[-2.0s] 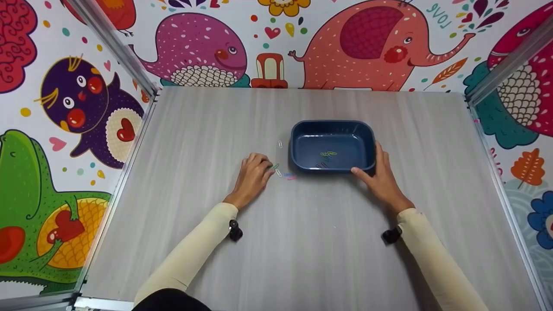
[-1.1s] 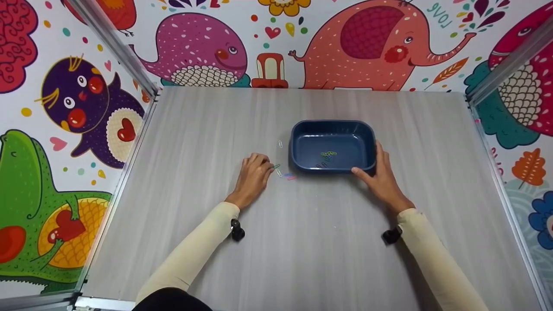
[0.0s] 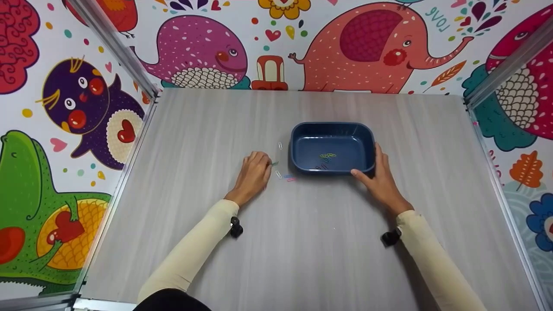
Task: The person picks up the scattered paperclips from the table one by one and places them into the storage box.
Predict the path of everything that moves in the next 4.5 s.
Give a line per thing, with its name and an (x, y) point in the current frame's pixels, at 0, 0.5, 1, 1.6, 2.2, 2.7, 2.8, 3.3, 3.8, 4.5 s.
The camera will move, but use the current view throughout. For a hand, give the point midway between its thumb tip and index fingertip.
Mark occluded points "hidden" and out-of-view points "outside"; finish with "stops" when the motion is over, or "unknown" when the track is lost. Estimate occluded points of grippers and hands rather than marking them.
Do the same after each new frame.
green paperclip: (275, 163) (276, 159) (283, 156) (293, 153) (301, 153) (304, 152) (305, 152) (311, 150) (319, 150) (326, 151)
left hand: (270, 168) (271, 164) (279, 162) (289, 159) (295, 157) (299, 156) (299, 156) (306, 155) (314, 154) (323, 151)

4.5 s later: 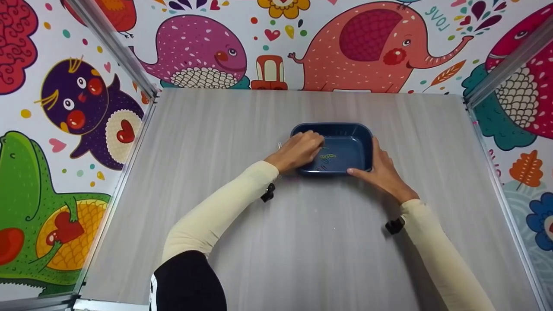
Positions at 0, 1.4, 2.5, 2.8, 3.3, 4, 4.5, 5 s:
green paperclip: (326, 150) (325, 160) stops
left hand: (322, 151) (318, 156) (286, 155) (281, 156) (279, 154) (281, 150) (279, 151) (276, 153)

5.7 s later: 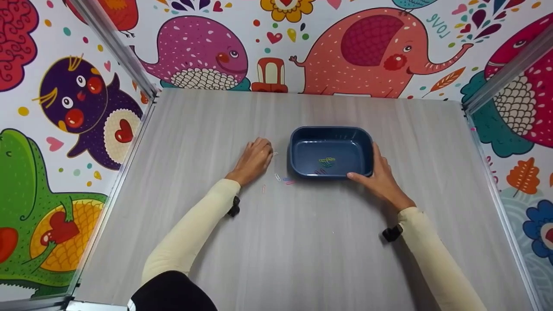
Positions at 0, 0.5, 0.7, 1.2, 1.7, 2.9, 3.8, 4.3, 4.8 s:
white paperclip: (276, 154) (275, 152) (277, 152) (287, 151) (299, 149) (320, 150) (327, 153) (323, 158) (319, 163)
left hand: (272, 156) (270, 156) (273, 156) (284, 156) (295, 155) (316, 153) (324, 157) (326, 157) (312, 162)

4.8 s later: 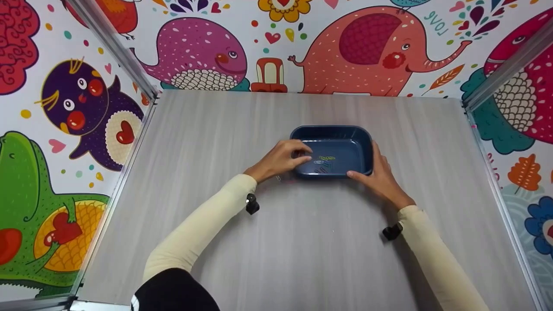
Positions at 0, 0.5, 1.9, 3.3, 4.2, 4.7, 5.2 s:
white paperclip: (278, 177) (278, 177) (278, 177) (277, 176) (278, 168) (284, 165) (291, 163)
left hand: (311, 161) (287, 166) (277, 179) (274, 180) (276, 172) (281, 170) (287, 167)

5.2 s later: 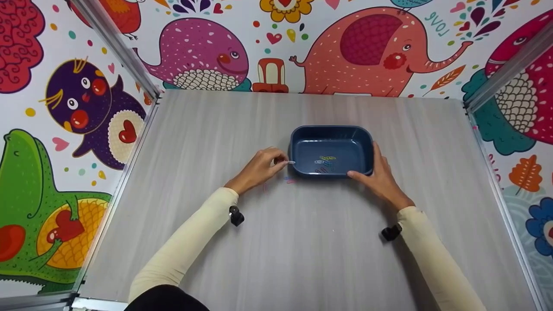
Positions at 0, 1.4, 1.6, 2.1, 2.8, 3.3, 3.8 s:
white paperclip: (291, 162) (312, 159) (315, 159) (323, 161) (328, 164) (328, 166) (324, 168)
left hand: (288, 167) (309, 162) (313, 162) (320, 164) (325, 166) (327, 166) (319, 168)

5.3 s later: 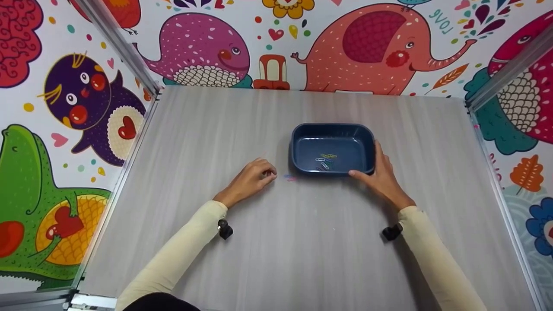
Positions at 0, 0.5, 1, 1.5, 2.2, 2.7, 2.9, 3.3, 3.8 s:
pink paperclip: (265, 186) (265, 186) (265, 186) (264, 188) (264, 186) (268, 181) (271, 178) (275, 172) (288, 166)
left hand: (276, 180) (266, 187) (266, 189) (266, 189) (262, 188) (266, 184) (269, 182) (273, 176) (284, 170)

